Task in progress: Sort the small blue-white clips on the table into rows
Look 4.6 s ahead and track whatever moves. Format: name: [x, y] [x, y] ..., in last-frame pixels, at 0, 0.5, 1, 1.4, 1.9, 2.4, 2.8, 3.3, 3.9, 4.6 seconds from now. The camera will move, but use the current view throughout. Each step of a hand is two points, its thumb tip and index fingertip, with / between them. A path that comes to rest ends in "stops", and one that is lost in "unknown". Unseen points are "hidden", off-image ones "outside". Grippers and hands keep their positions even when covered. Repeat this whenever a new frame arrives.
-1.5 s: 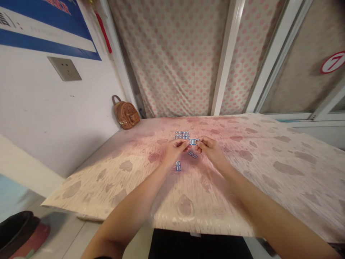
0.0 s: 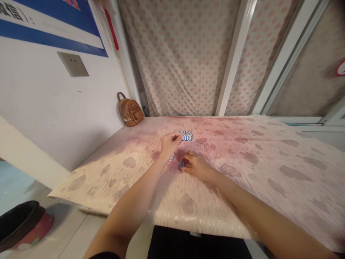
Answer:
small blue-white clip: [187, 137] [188, 137] [197, 139] stops
left hand: [182, 136]/[183, 138] [188, 137]/[185, 140] [192, 137]/[193, 139] [195, 139]/[197, 136] [196, 140]/[198, 136] [194, 138]/[195, 138] stops
right hand: [183, 168]/[182, 164] [185, 161]/[187, 161] [199, 141]/[202, 146] [199, 143]/[199, 146] stops

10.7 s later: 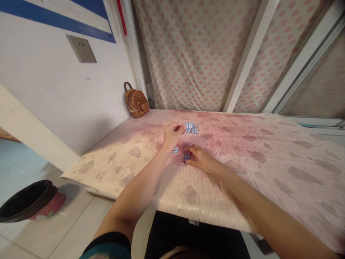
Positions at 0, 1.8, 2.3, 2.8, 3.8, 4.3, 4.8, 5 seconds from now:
small blue-white clip: [189, 126] [197, 135] stops
small blue-white clip piece: [201, 149] [201, 149] [201, 149] [202, 146] [205, 138] stops
small blue-white clip piece: [187, 158] [187, 158] [187, 158] [187, 158] [187, 158] [197, 144] [200, 138] [200, 138]
left hand: [185, 126]/[186, 128] [192, 135]/[191, 135] [193, 136]/[191, 135] [200, 150]/[196, 147] [186, 160]/[186, 155] [197, 141]/[195, 140] [200, 134]/[199, 136] [201, 135]/[200, 136]
right hand: [188, 161]/[184, 154] [212, 136]/[211, 138] [212, 137]/[210, 138] unknown

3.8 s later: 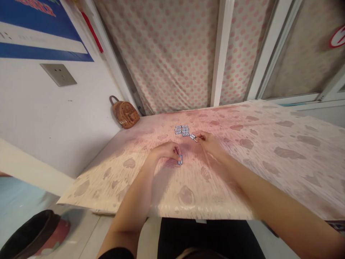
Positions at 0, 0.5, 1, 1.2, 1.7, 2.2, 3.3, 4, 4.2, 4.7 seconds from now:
small blue-white clip piece: [180, 159] [186, 144] [188, 137] [188, 138] [189, 138] [189, 137] [191, 134] [192, 137] stops
small blue-white striped clip piece: hidden hidden hidden hidden hidden hidden [168, 153] [190, 137] stops
left hand: [180, 161]/[178, 156] [186, 141]/[184, 140] [187, 134]/[187, 135] [188, 134]/[188, 136] [189, 136]/[188, 138] [186, 135]/[186, 136] [170, 153]/[168, 150] [188, 137]/[185, 137] stops

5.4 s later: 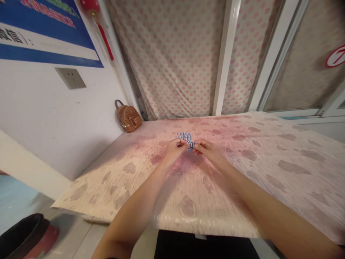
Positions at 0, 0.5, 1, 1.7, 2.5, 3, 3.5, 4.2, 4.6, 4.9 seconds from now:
small blue-white clip piece: [192, 145] [192, 145] [193, 146] [192, 152] [192, 154] [193, 155] [192, 153] [193, 149] [193, 148] [191, 146]
small blue-white clip piece: [191, 146] [192, 146] [192, 146] [191, 152] [191, 154] [192, 155] [192, 153] [192, 149] [193, 148] [191, 146]
small blue-white striped clip piece: [190, 146] [191, 146] [192, 146] [191, 152] [191, 154] [192, 155] [192, 153] [192, 149] [192, 148] [191, 146]
left hand: [190, 145]/[188, 145] [191, 146]/[188, 147] [195, 149]/[191, 148] [192, 152]/[188, 154] [190, 154]/[188, 156] [190, 155]/[188, 157] [191, 154]/[188, 156] [190, 148]/[189, 150] [190, 147]/[188, 149] [189, 145]/[187, 147]
right hand: [194, 143]/[195, 147] [195, 145]/[196, 148] [195, 146]/[197, 148] [193, 153]/[195, 155] [196, 154]/[194, 157] [196, 154]/[195, 157] [196, 154]/[195, 157] [195, 150]/[194, 153] [194, 152]/[190, 144] [195, 149]/[192, 144]

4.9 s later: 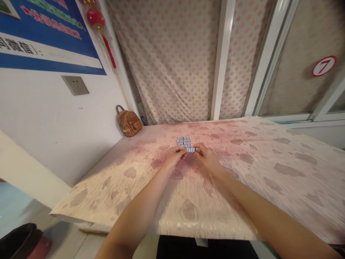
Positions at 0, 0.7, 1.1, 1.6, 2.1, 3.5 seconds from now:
right hand: [195, 153]/[192, 148] [197, 150]/[198, 153] [198, 151]/[199, 153] [197, 151]/[197, 153] [196, 153]/[194, 146] [196, 150]/[194, 150]

